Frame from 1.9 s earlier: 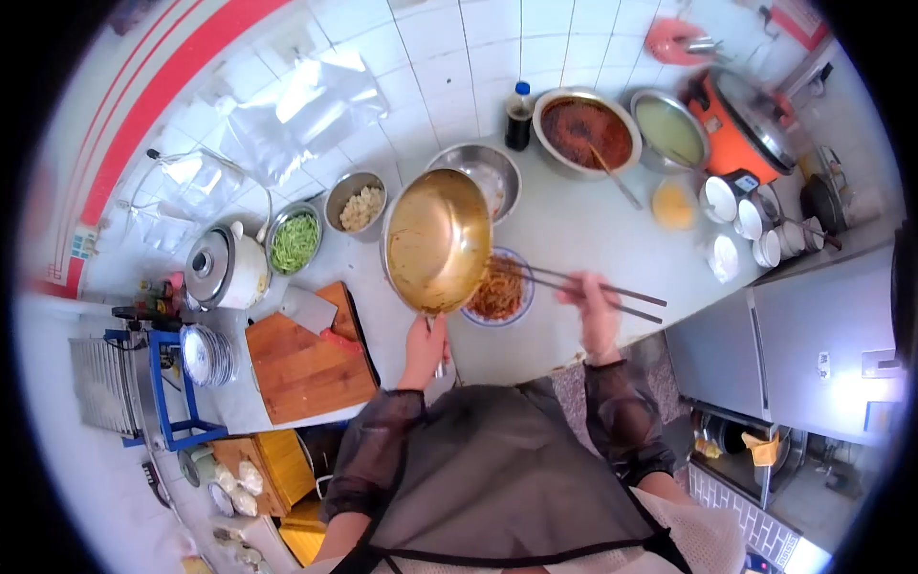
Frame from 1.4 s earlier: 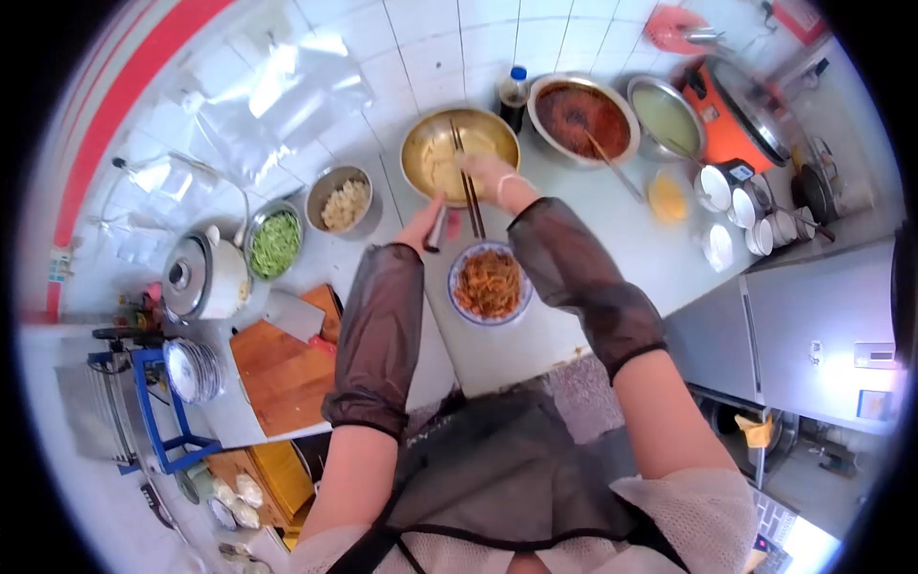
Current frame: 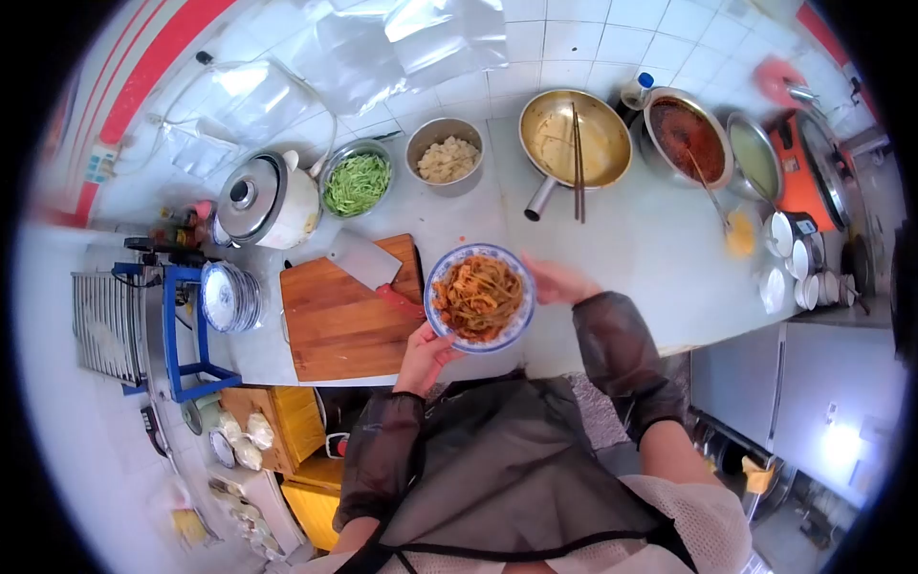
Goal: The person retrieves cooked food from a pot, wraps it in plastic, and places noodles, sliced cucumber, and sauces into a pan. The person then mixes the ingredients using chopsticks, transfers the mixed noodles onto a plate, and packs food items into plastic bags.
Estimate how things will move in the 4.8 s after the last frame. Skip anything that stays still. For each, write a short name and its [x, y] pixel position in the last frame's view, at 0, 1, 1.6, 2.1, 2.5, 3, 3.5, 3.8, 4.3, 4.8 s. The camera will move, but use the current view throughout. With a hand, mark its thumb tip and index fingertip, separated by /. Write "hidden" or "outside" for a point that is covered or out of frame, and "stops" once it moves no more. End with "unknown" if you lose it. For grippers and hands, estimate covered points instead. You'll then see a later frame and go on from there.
long dark chopsticks: [578, 162] [578, 162] [578, 162] [578, 162] [578, 162] [578, 162] [578, 162] [566, 137] [536, 282] [551, 287]
blue-and-white plate: [479, 298] [460, 277] [469, 286] stops
clear bag of noodles: [478, 297] [454, 278] [457, 282] [441, 286] [420, 276] [424, 277] [447, 287] [447, 289] [452, 295] [451, 298]
handful of shredded cucumber: hidden hidden hidden hidden hidden [347, 176] [450, 291] [450, 291] [461, 292] [470, 284]
left hand: [452, 336]/[457, 318] [445, 313]/[447, 295] [413, 291]/[411, 290] [421, 290]/[428, 289] [403, 294]/[421, 279] [390, 283]/[402, 263] [410, 292]/[417, 265] [411, 300]/[418, 273] [412, 302]/[419, 274] [421, 302]/[429, 279]
right hand: [527, 262]/[518, 274] [472, 252]/[479, 254] [484, 241]/[488, 231] [443, 189]/[435, 180] [367, 189]/[362, 181] [358, 178]/[356, 168] [539, 183]/[529, 169] [563, 149]/[567, 148] [520, 278]/[524, 283] [546, 273]/[534, 278]

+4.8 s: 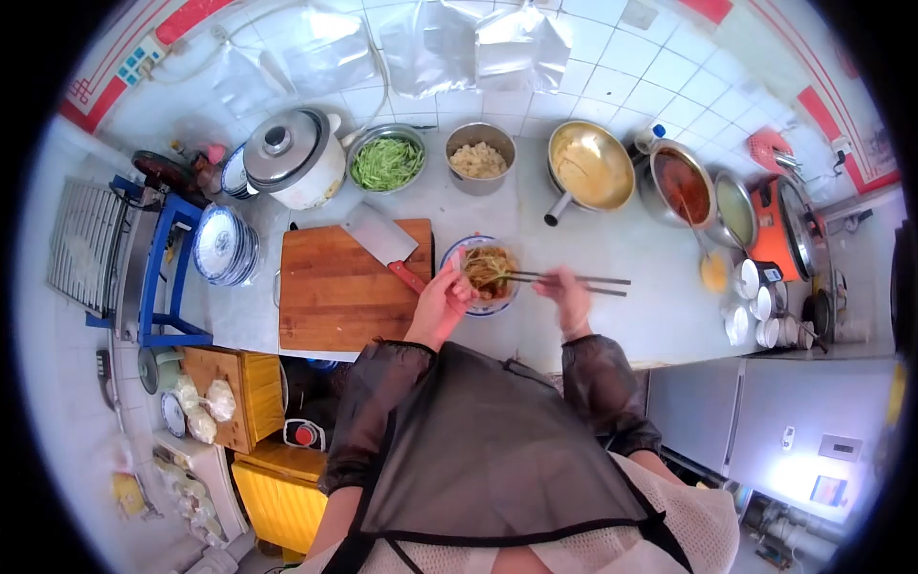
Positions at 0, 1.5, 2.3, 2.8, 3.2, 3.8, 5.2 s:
long dark chopsticks: [565, 281] [587, 188] stops
clear bag of noodles: [485, 273] [479, 272] [481, 283] [480, 286] stops
red-handled cleaver: [384, 240] [384, 240] [384, 240] [384, 240] [384, 240] [384, 240] [322, 269]
left hand: [457, 271]/[465, 253] [428, 284]/[423, 278] [498, 278]/[501, 259] [475, 277]/[474, 271] [456, 283]/[455, 276] [475, 279]/[472, 276] [325, 294]/[312, 278]
right hand: [564, 268]/[549, 273] [588, 187]/[588, 184] [497, 267]/[505, 264] [493, 266]/[490, 263] [495, 279]/[493, 268] [475, 278]/[465, 271] [555, 61]/[545, 55]

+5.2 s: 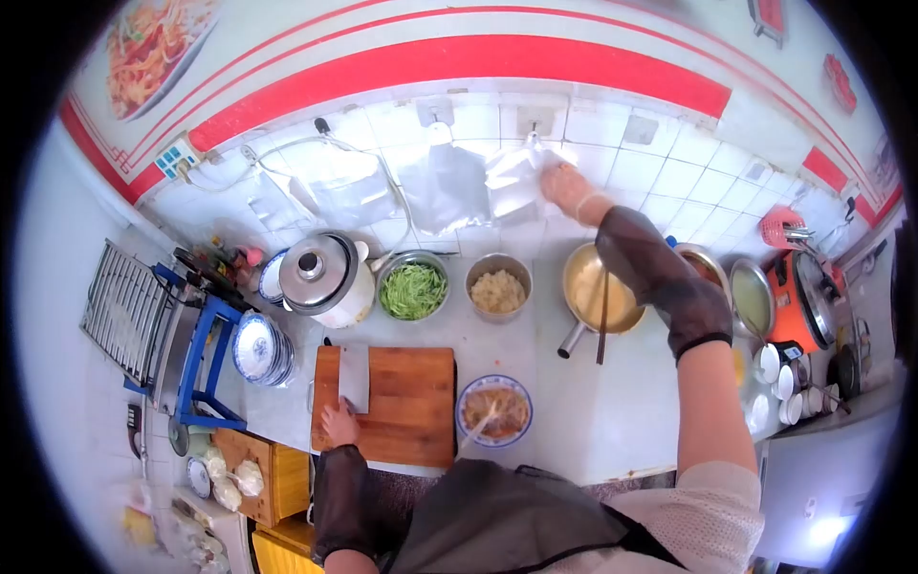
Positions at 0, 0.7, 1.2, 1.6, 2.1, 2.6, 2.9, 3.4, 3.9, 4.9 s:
clear bag of noodles: [493, 412] [493, 412] [493, 412] [493, 412] [493, 412] [493, 412] [490, 412] [417, 417] [409, 402] hidden
clear plastic bag: hidden [474, 357] [450, 354] [494, 347] [460, 367] [444, 416] [424, 393] [424, 388] [408, 400] [264, 437]
clear plastic bag: hidden [449, 334] [393, 373] [296, 372] [321, 394] stops
left hand: [355, 409]/[343, 394] [457, 348]/[464, 343] [376, 381]/[381, 380] [294, 381]/[291, 400] [441, 396]/[441, 388] [412, 420]/[402, 405] [399, 425]/[403, 416] [399, 428]/[407, 425] [372, 442]/[364, 444] [135, 546]/[142, 552]
right hand: [561, 195]/[552, 189] [519, 338]/[520, 344] [487, 340]/[480, 341] [505, 348]/[501, 352] [447, 400]/[455, 403] [435, 412]/[439, 409] [485, 429]/[475, 412] [419, 410]/[421, 413] [411, 367]/[415, 366] [244, 467]/[241, 453]

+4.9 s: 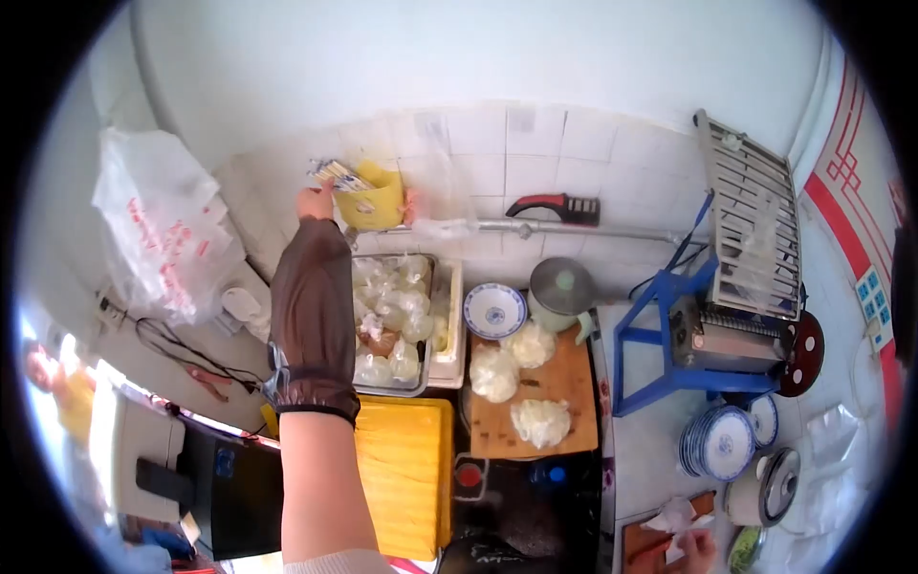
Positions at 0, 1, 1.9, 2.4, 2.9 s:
clear plastic bag: [677, 522] outside outside stops
clear plastic bag: [682, 521] [682, 521] [682, 521] [682, 521] [699, 513]
wrapped disposable chopsticks: [327, 177] outside outside stops
left hand: [327, 183]/[320, 194] outside outside outside [694, 519]/[694, 504]
right hand: [680, 554]/[688, 536] outside unknown

